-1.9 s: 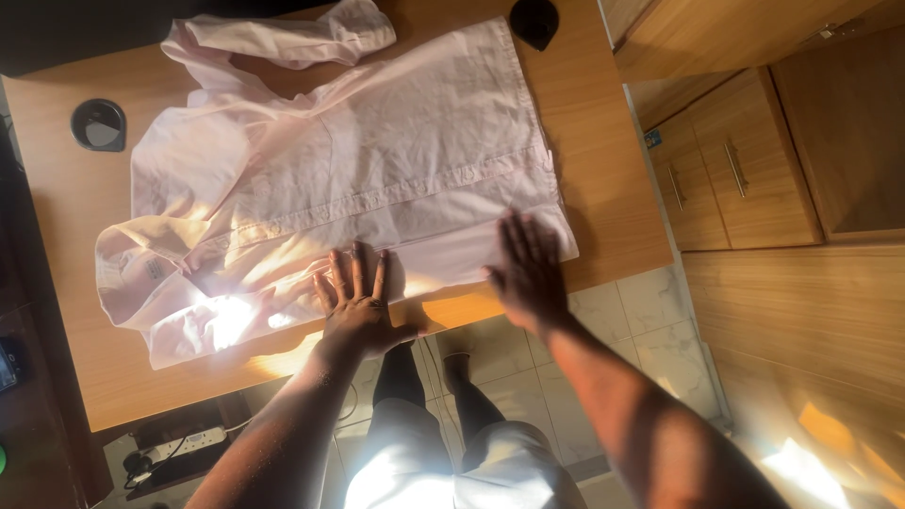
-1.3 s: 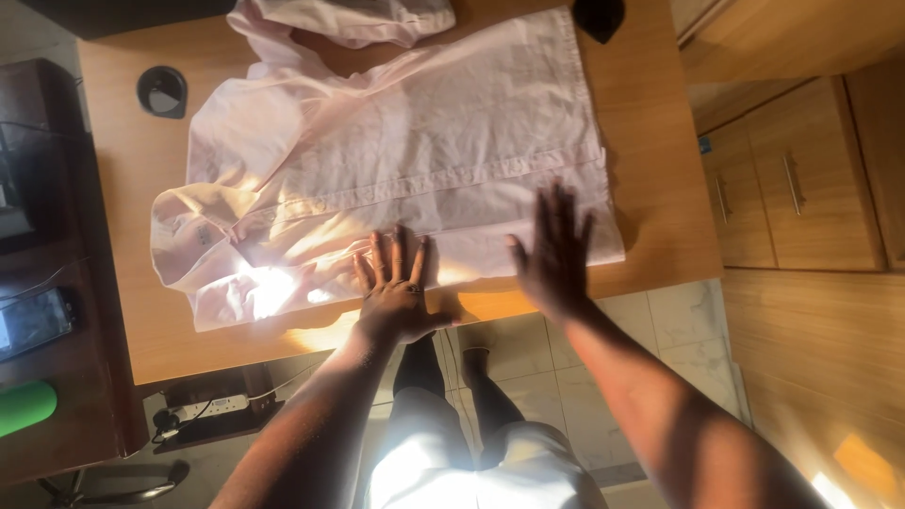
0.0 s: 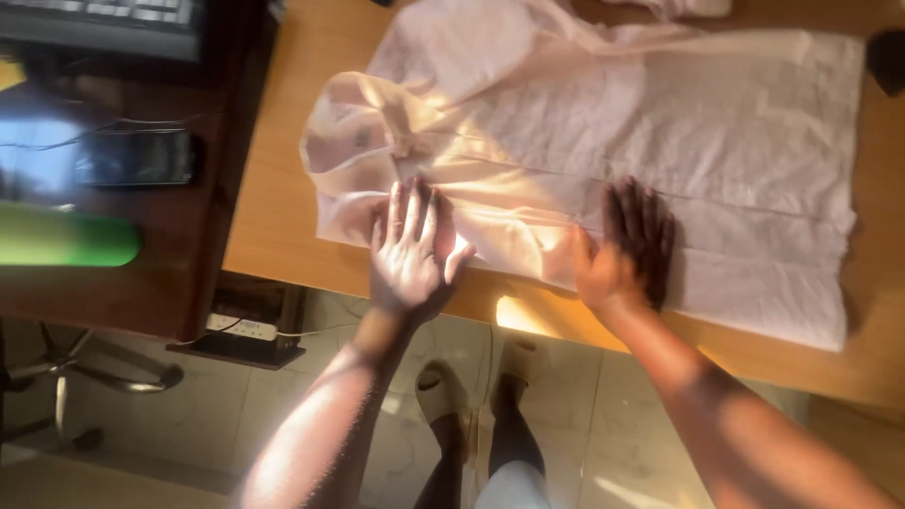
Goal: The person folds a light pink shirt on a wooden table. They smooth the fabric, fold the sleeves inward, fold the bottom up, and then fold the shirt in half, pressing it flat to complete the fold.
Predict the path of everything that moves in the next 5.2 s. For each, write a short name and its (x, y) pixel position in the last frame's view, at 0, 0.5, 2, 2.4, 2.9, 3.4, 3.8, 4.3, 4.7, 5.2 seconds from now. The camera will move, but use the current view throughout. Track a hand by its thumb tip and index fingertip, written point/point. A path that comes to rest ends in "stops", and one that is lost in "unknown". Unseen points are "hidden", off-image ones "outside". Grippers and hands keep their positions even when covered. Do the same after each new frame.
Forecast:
left hand: (477, 253)/(438, 192) (415, 224)/(362, 179) (505, 223)/(451, 157) (507, 226)/(453, 165) (512, 224)/(457, 165) stops
right hand: (577, 229)/(606, 188) (573, 226)/(606, 184) (594, 224)/(608, 189) (590, 224)/(612, 193) (537, 241)/(540, 233) (556, 228)/(565, 227) (572, 192)/(563, 205) (537, 249)/(571, 199) (606, 248)/(650, 201) (653, 237)/(704, 200)

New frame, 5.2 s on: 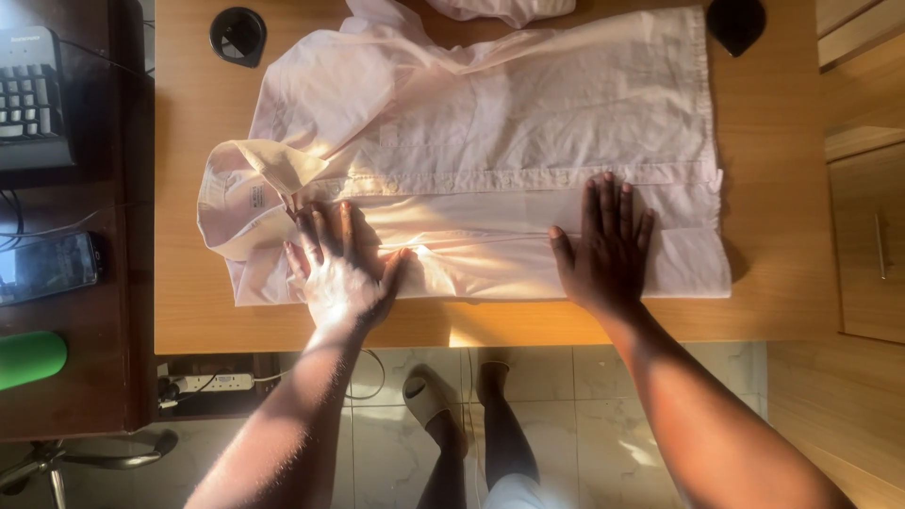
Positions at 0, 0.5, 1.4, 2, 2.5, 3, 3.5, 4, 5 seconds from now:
light pink shirt: (481, 163) (481, 163) (481, 163) (481, 163) (478, 179) (474, 180) (472, 183) (475, 179) (472, 175)
left hand: (411, 250)/(345, 206) (390, 269)/(344, 214) (331, 276)/(284, 254) (278, 251)/(239, 236) (279, 267)/(252, 262) (251, 261)/(239, 270) (287, 266)/(282, 262) (322, 248)/(279, 236) (237, 215)/(253, 237)
right hand: (551, 231)/(591, 184) (556, 231)/(587, 186) (561, 267)/(593, 240) (544, 296)/(577, 275) (506, 251)/(538, 233) (487, 243)/(515, 223) (490, 250)/(515, 232) (490, 257)/(511, 235) (493, 259)/(513, 237)

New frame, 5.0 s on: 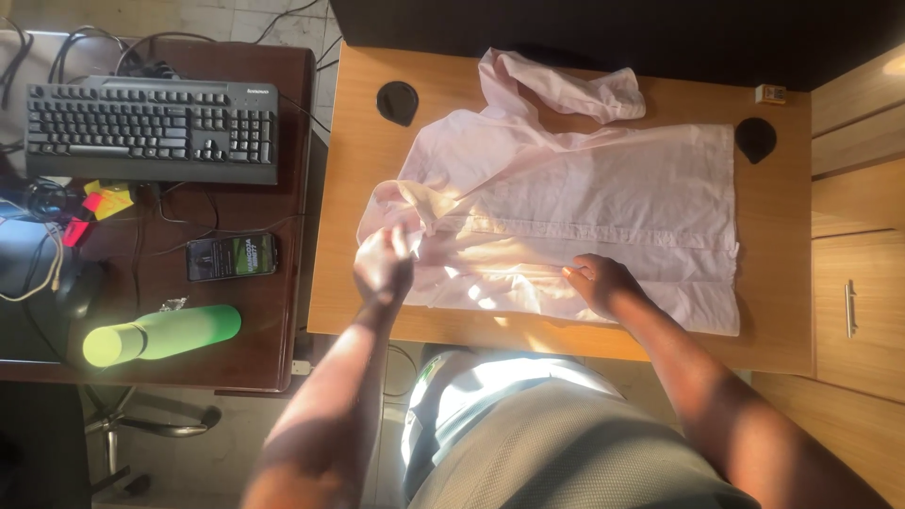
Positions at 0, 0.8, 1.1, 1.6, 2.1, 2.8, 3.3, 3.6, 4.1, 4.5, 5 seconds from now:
left hand: (399, 228)/(400, 245) (398, 263)/(415, 276) (415, 271)/(414, 273) (416, 267)/(411, 266) (415, 260)/(412, 259) (413, 275)/(405, 280) (383, 274)/(364, 280) (376, 285)/(359, 289) (390, 257)/(380, 260) (445, 222)/(433, 223) (438, 151)/(418, 146)
right hand: (570, 279)/(579, 266) (570, 284)/(577, 270) (571, 286)/(578, 271) (567, 289)/(572, 273) (560, 293)/(566, 280) (561, 296)/(566, 284) (574, 299)/(583, 286) (587, 298)/(600, 287) (627, 270)/(632, 263) (643, 194)/(644, 188) (589, 144)/(592, 136)

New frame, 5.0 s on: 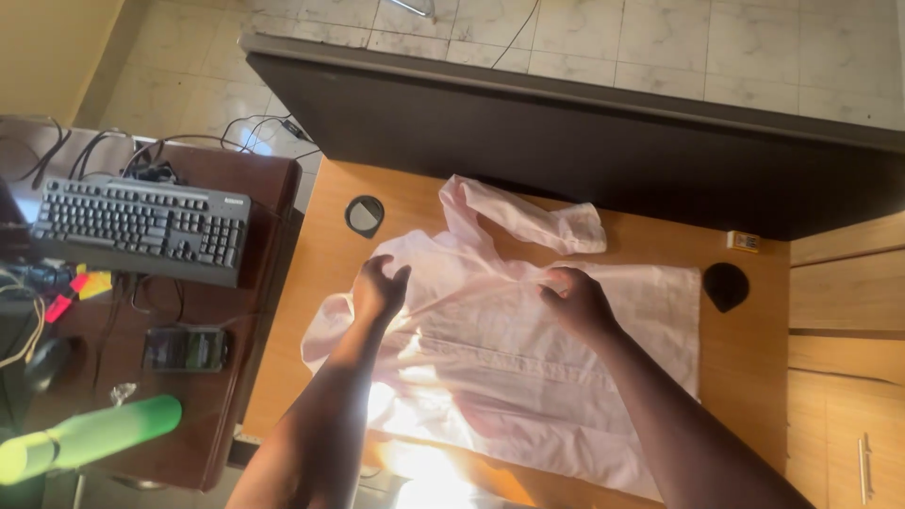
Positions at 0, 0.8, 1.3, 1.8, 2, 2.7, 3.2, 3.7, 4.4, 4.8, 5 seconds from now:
light pink shirt: (512, 348) (511, 352) (502, 347) (509, 355) (512, 358) (508, 352) (498, 328) (496, 310) (500, 341) stops
left hand: (406, 271)/(390, 261) (411, 236)/(407, 234) (393, 208)/(380, 208) (421, 231)/(429, 242) (429, 238)/(432, 247) (442, 254)/(445, 254) (431, 233)/(439, 229) (402, 197)/(419, 231) (408, 222)/(412, 237) (409, 221)/(413, 240) (402, 236)/(406, 238)
right hand: (540, 291)/(549, 277) (473, 251)/(480, 249) (475, 226)/(478, 218) (518, 202)/(528, 209) (550, 212)/(571, 200) (601, 182)/(599, 190) (636, 122)/(637, 144) (425, 346)/(412, 345) (409, 391)/(410, 392) (471, 277)/(474, 288) (470, 239)/(478, 256)

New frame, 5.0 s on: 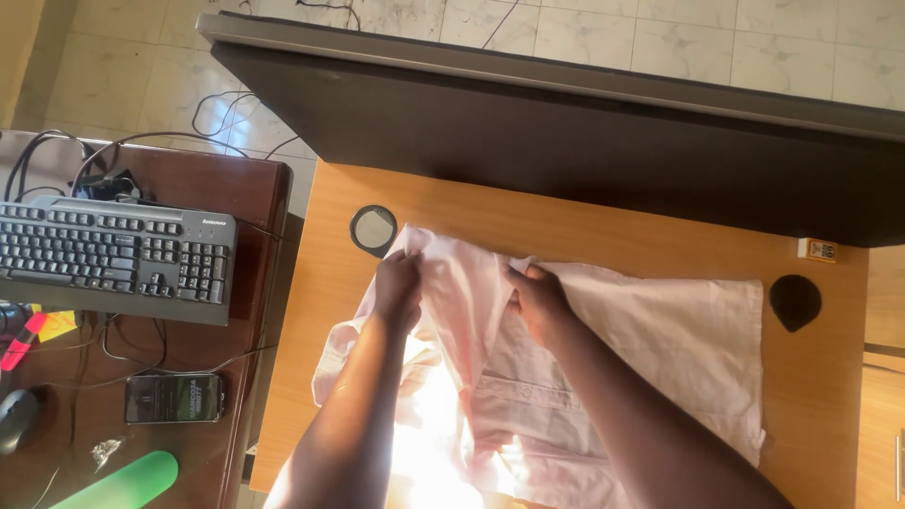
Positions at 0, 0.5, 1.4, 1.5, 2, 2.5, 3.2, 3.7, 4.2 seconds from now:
light pink shirt: (544, 379) (547, 380) (545, 377) (545, 377) (536, 376) (554, 419) outside (544, 468) (551, 464)
left hand: (419, 254)/(423, 253) (429, 238)/(429, 270) (415, 280)/(407, 282) (412, 288)/(404, 289) (467, 429)/(455, 429) (442, 464)/(434, 454) outside outside/(416, 490) outside
right hand: (501, 259)/(511, 278) (519, 267)/(525, 269) (510, 292)/(523, 293) (505, 304)/(525, 296) (487, 396)/(491, 383) (514, 450)/(515, 434) (463, 493)/(467, 494) outside/(452, 477) outside/(483, 503)

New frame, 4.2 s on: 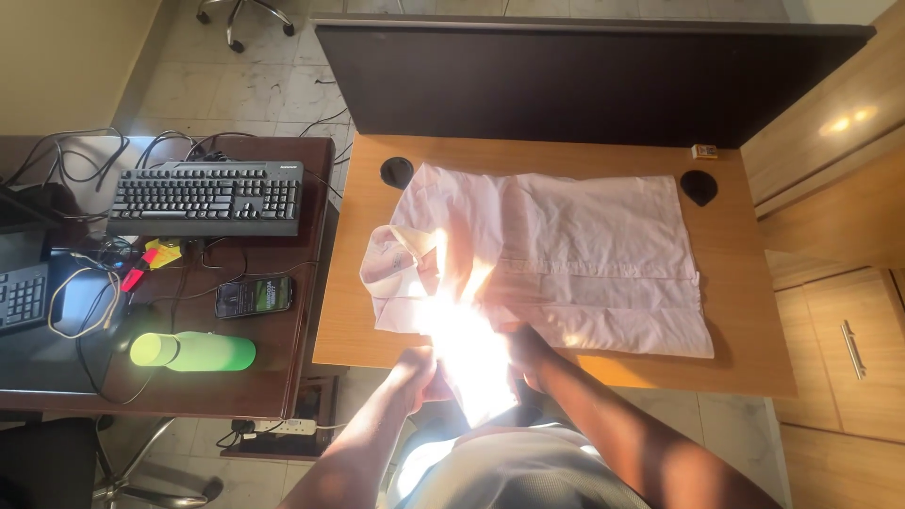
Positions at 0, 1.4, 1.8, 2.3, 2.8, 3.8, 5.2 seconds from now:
light pink shirt: (537, 262) (544, 272) (539, 266) (542, 262) (555, 261) (544, 256) (541, 251)
left hand: (429, 351)/(441, 362) (469, 362)/(472, 361) (478, 389)/(480, 393) (472, 365)/(475, 366) (464, 316)/(477, 331) (449, 289)/(453, 272) (432, 191)/(431, 193)
right hand: (497, 330)/(498, 331) (495, 351)/(501, 352) (510, 356)/(504, 360) (498, 358)/(509, 354) (514, 341)/(493, 322) (582, 231)/(562, 219) (682, 192)/(675, 193)

